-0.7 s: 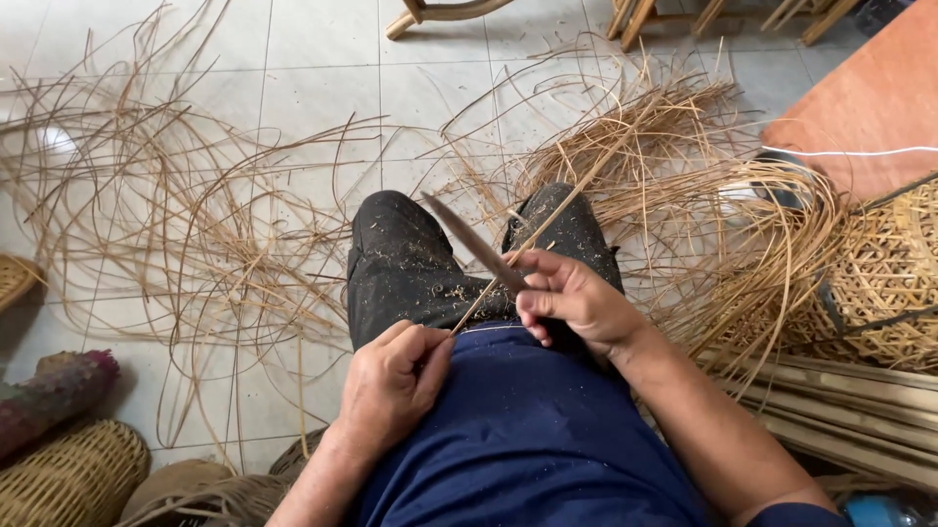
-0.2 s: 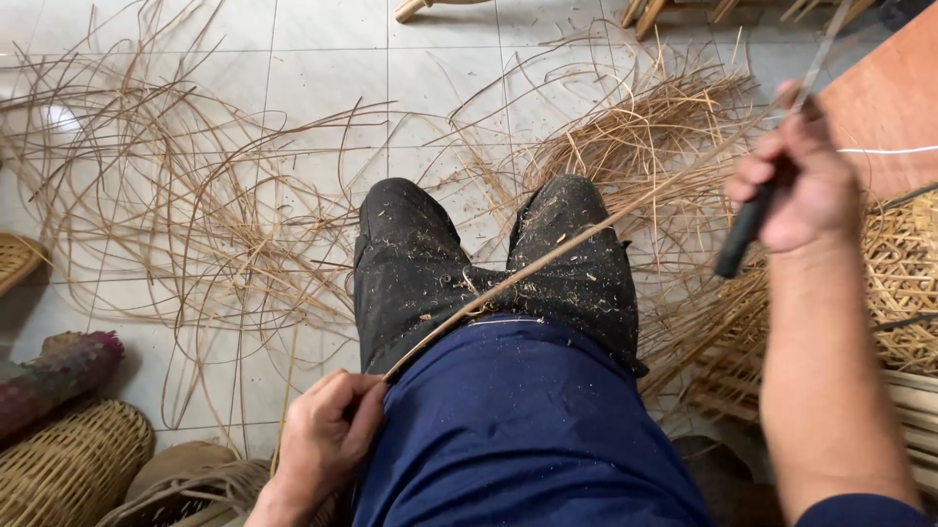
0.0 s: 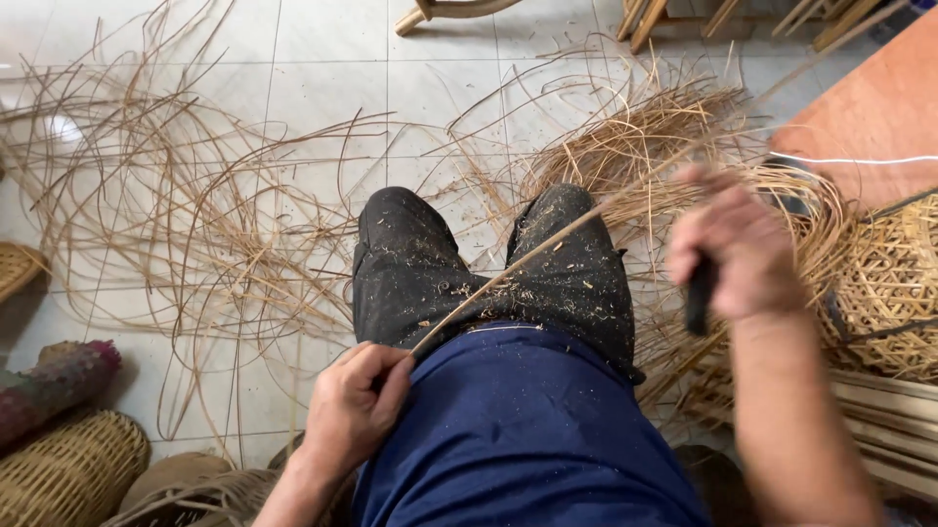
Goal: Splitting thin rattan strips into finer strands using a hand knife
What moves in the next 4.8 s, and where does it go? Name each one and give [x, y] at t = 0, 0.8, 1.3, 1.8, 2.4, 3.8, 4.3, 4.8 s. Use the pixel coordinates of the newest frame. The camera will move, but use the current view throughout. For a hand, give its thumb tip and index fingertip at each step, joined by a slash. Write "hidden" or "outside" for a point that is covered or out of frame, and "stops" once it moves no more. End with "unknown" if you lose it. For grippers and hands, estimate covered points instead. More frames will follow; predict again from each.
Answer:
black-handled knife: [706, 242] [721, 217] [532, 272] [843, 219] [627, 202] [545, 230] [573, 250] [486, 296]
long thin rattan strip: [601, 208] [572, 216] [569, 225] [510, 229] [640, 193] [610, 170] [621, 190] [626, 175]
left hand: [406, 365]/[407, 374] [415, 358]/[414, 368] [435, 370]/[434, 372] [394, 356]/[392, 365] [462, 307]/[464, 300] [453, 340]/[448, 360] [429, 323]/[422, 347] [457, 328]/[441, 358]
right hand: [691, 216]/[680, 183] [720, 177]/[708, 152] [541, 302]/[517, 264] [828, 192]/[811, 148] [628, 223]/[605, 193] [555, 257]/[530, 224] [572, 266]/[540, 231] [497, 327]/[467, 287]

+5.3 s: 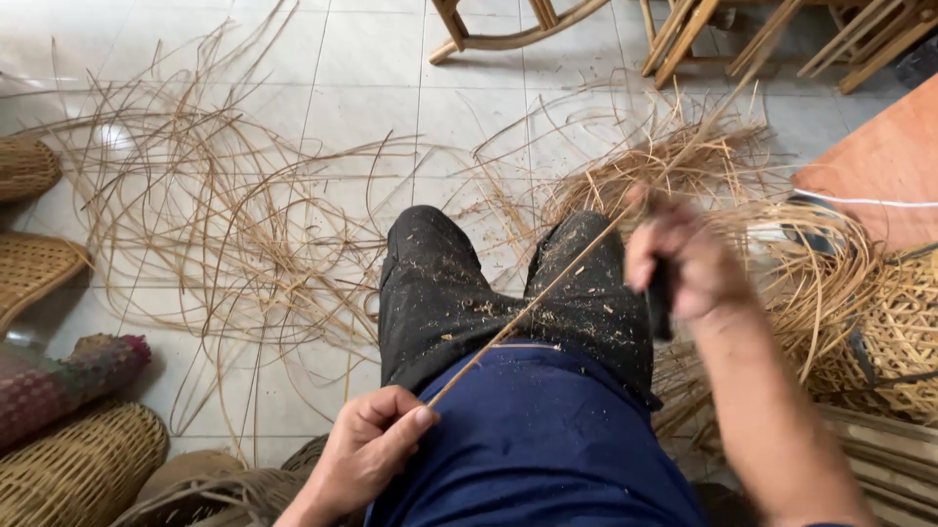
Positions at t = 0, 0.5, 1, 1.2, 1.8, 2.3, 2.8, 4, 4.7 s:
black-handled knife: [654, 234] [554, 301] [568, 246] [500, 302] [570, 261] [791, 145] [536, 311] [514, 306] [515, 288]
long thin rattan strip: [601, 237] [640, 188] [593, 237] [582, 224] [585, 241] [534, 271] [592, 249] [563, 234] [550, 234]
left hand: [428, 410]/[421, 432] [464, 338]/[464, 355] [455, 336]/[458, 339] [477, 320]/[478, 331] [442, 387]/[436, 403] [390, 392]/[385, 409] [457, 335]/[457, 347] [476, 307]/[477, 316] [483, 324]/[480, 339]
right hand: [652, 215]/[636, 194] [569, 319]/[543, 285] [576, 265]/[566, 249] [519, 321]/[500, 292] [585, 276]/[568, 246] [776, 147]/[773, 134] [543, 323]/[524, 290] [537, 307]/[516, 270] [531, 309]/[508, 279]

